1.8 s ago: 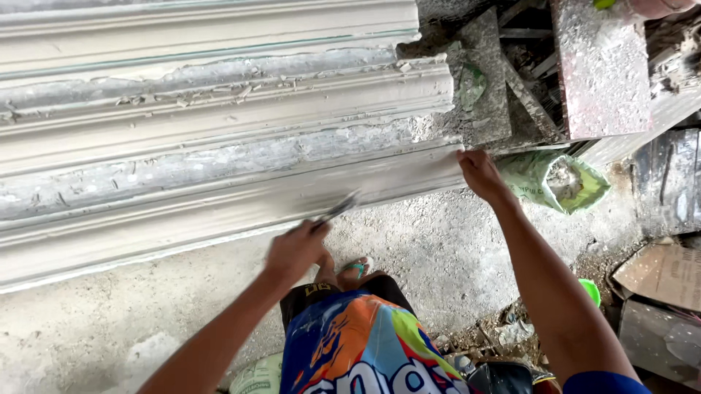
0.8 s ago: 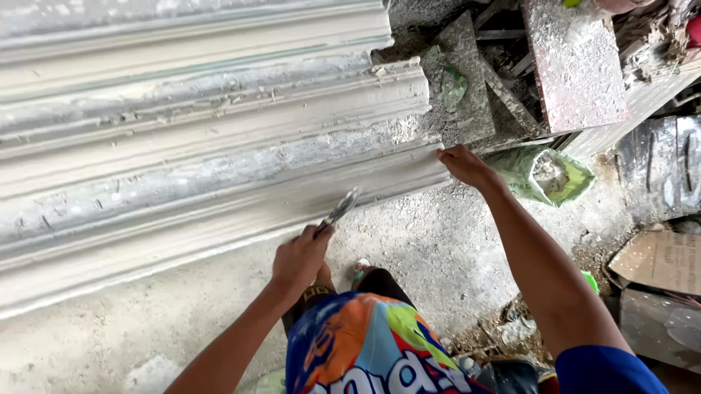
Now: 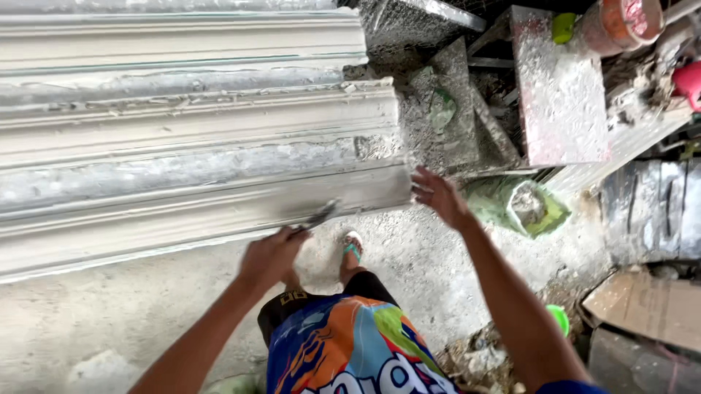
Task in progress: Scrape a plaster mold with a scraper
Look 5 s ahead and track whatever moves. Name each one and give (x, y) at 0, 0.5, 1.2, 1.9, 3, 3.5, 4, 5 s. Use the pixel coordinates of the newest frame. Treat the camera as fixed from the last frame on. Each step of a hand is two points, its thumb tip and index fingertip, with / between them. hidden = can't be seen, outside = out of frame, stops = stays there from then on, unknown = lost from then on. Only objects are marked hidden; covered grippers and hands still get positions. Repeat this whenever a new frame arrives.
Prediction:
metal scraper with purple handle: (313, 220) (359, 212) (368, 211) (395, 211) (277, 248) (306, 224) (240, 231) (270, 225)
left hand: (306, 246)/(314, 235) (336, 244)/(343, 232) (361, 241)/(367, 227) (376, 235)/(384, 223) (314, 272)/(285, 260) (352, 234)/(316, 231) (287, 237)/(256, 236) (304, 234)/(272, 231)
right hand: (430, 175)/(413, 170) (428, 191)/(404, 195) (427, 189)/(401, 197) (428, 188)/(403, 197) (326, 194)/(308, 186) (290, 202)/(278, 198) (295, 190)/(280, 196) (297, 190)/(280, 195)

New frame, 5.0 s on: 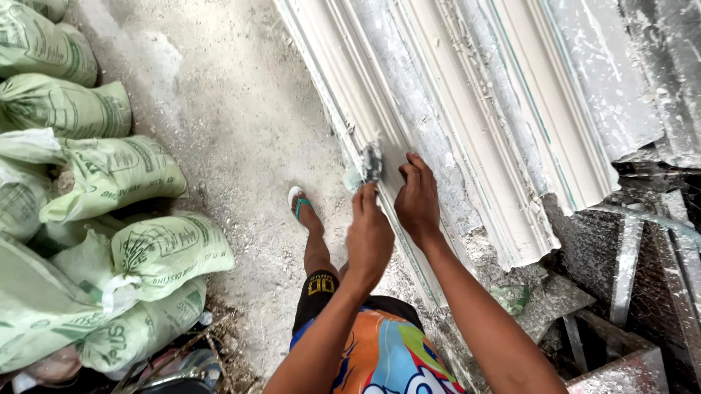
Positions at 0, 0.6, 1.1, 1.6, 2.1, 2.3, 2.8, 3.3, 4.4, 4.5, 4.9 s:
metal scraper with purple handle: (371, 170) (328, 82) (300, 22) outside outside outside outside outside outside outside outside
left hand: (372, 207)/(365, 174) (332, 123)/(330, 98) (303, 72)/(302, 47) (269, 19)/outside outside outside outside outside outside outside outside
right hand: (411, 185)/(400, 170) (410, 187)/(400, 171) (409, 183)/(398, 168) (412, 182)/(402, 168) (411, 186)/(403, 171) (413, 177)/(402, 161) outside outside outside outside outside

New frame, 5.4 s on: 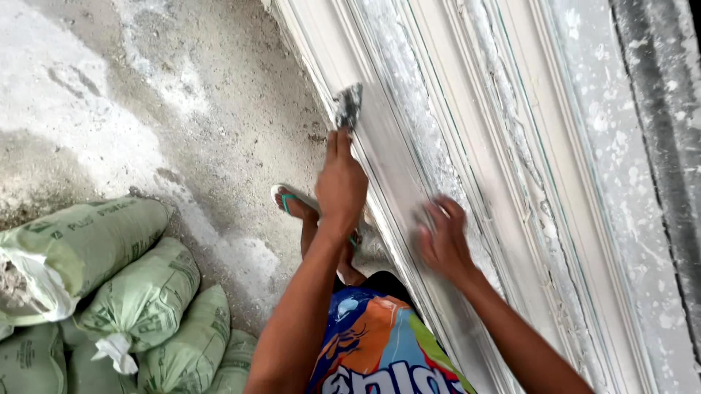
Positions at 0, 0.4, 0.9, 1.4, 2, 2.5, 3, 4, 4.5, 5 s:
metal scraper with purple handle: (347, 115) (343, 119) (345, 109) (338, 96) (297, 8) outside outside outside outside outside
left hand: (351, 176)/(347, 140) (346, 168)/(333, 136) (351, 165)/(346, 130) (341, 138)/(336, 109) (301, 57)/(295, 27) outside outside outside outside outside
right hand: (424, 231)/(429, 206) (359, 112)/(359, 81) (365, 112)/(363, 77) (359, 111)/(362, 79) (357, 106)/(361, 75) (355, 104)/(360, 73) (355, 106)/(361, 75) outside outside outside

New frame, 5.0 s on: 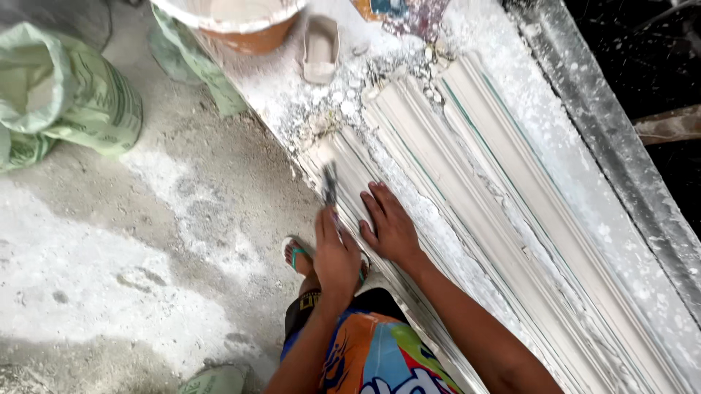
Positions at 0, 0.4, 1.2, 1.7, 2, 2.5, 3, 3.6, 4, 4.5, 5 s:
metal scraper with purple handle: (330, 192) (275, 194) (287, 198) (327, 112) (336, 98) (318, 80) (342, 99) (364, 100) (367, 101) (366, 88) (361, 94)
left hand: (338, 221)/(325, 195) (286, 203)/(269, 183) (294, 230)/(286, 216) (321, 126)/(312, 122) (325, 109)/(324, 101) (315, 91)/(317, 81) (320, 117)/(330, 102) (341, 112)/(358, 98) (344, 108)/(356, 100) (343, 97)/(356, 90) (343, 94)/(360, 92)
right hand: (360, 218)/(360, 190) (361, 214)/(361, 186) (368, 214)/(369, 189) (380, 182)/(377, 166) (392, 127)/(395, 139) (376, 85)/(383, 83) (370, 80)/(376, 92) (393, 60)/(384, 71) (414, 61)/(403, 66) (408, 64)/(401, 65) (404, 92)/(402, 73)

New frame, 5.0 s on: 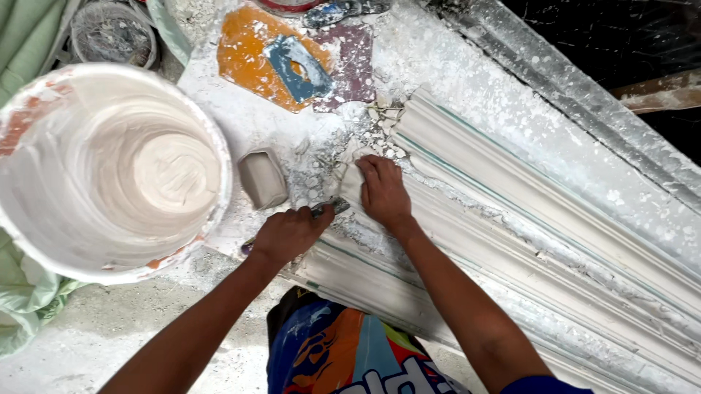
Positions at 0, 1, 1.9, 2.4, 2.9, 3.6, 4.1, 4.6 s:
metal scraper with purple handle: (329, 208) (337, 200) (327, 206) (330, 208) (339, 182) (332, 205) (339, 191) (341, 195)
left hand: (311, 217)/(326, 207) (318, 221)/(325, 203) (316, 234)/(320, 210) (318, 235)/(323, 210) (331, 211)/(332, 191) (314, 222)/(326, 204) (323, 216)/(329, 201) (325, 216)/(331, 201)

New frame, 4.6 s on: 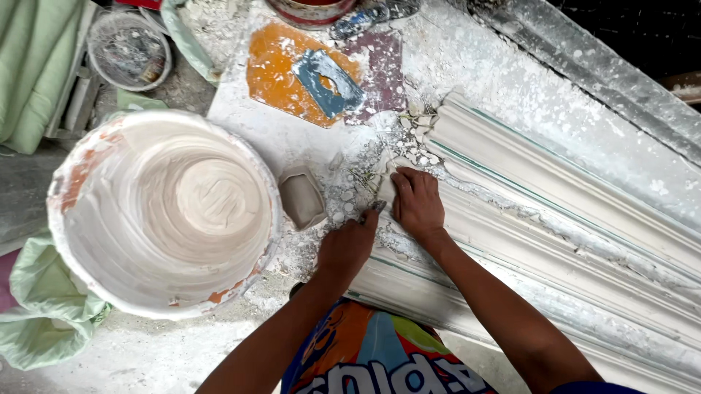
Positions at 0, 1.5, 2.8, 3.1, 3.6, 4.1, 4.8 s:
metal scraper with purple handle: (375, 209) (380, 201) (330, 275) (337, 273) (350, 257) (369, 218) (374, 210)
left hand: (360, 231)/(365, 215) (371, 227)/(373, 207) (328, 293)/(323, 274) (336, 290)/(333, 271) (343, 275)/(342, 252) (357, 235)/(367, 217) (359, 231)/(367, 214)
right hand: (400, 189)/(393, 176) (402, 190)/(394, 177) (364, 183)/(384, 200) (381, 172)/(378, 186) (387, 168)/(380, 182) (384, 181)/(379, 193) (383, 177)/(372, 173)

